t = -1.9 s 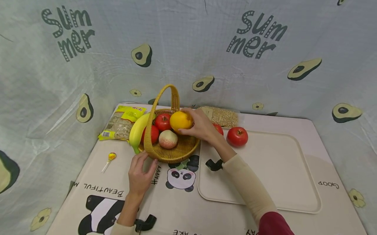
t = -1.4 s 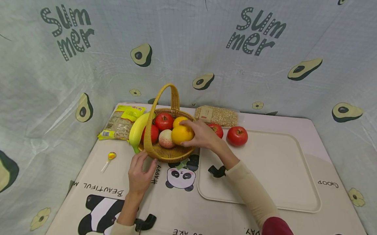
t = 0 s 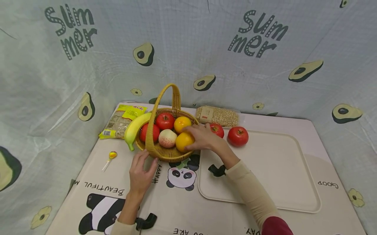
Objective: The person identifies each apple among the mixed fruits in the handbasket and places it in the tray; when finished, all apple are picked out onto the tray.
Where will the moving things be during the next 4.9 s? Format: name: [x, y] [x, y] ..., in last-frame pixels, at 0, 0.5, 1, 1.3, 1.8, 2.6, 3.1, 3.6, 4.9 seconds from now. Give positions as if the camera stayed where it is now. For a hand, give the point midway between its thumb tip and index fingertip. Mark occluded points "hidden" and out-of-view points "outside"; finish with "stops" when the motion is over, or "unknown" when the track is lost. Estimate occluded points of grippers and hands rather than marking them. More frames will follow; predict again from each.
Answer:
right hand: [181, 139] [178, 133] [171, 124] [167, 120] [163, 117] [160, 119] stops

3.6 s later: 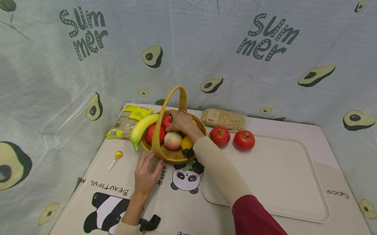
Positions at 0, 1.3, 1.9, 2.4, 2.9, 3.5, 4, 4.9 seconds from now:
red apple: [170, 122] [170, 120] [173, 124] [179, 129] [189, 134] [202, 138] [220, 140] [254, 135]
right hand: [165, 120] [164, 120] [168, 124] [174, 128] [183, 132] [197, 136] [215, 139] [250, 130]

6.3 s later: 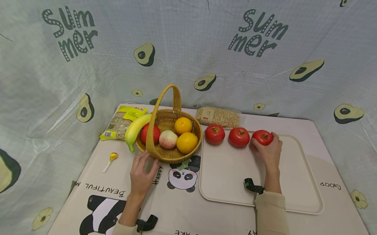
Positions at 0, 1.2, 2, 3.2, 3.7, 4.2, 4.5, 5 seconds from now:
right hand: [261, 135] [266, 129] [259, 123] [210, 115] [190, 119] [177, 123] [169, 124] [156, 130]

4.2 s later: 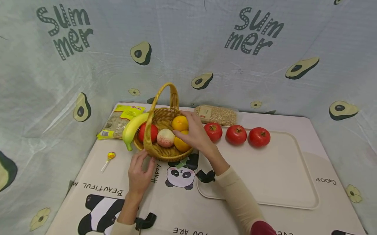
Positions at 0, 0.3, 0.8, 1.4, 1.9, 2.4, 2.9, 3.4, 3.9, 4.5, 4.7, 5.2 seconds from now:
red apple: [148, 133] [148, 133] [148, 133] [148, 133] [147, 133] [146, 134] [146, 134] [146, 134] [146, 134] [150, 131] [152, 131] [159, 129]
right hand: [175, 122] [167, 123] [153, 128] [148, 135] [145, 134] [141, 133] [141, 131] [141, 133] [142, 132] [146, 132] [147, 130] [155, 129]

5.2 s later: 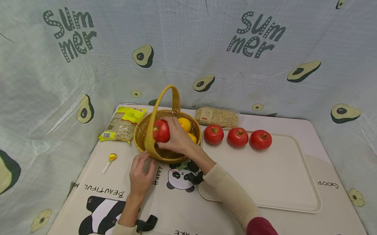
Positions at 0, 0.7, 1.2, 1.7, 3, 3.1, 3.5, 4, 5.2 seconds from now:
red apple: [161, 131] [180, 133] [197, 136] [216, 137] [270, 131] [274, 132] [288, 136] [290, 142] hidden
right hand: [157, 131] [176, 132] [194, 136] [212, 137] [267, 128] [271, 128] [286, 132] [290, 139] unknown

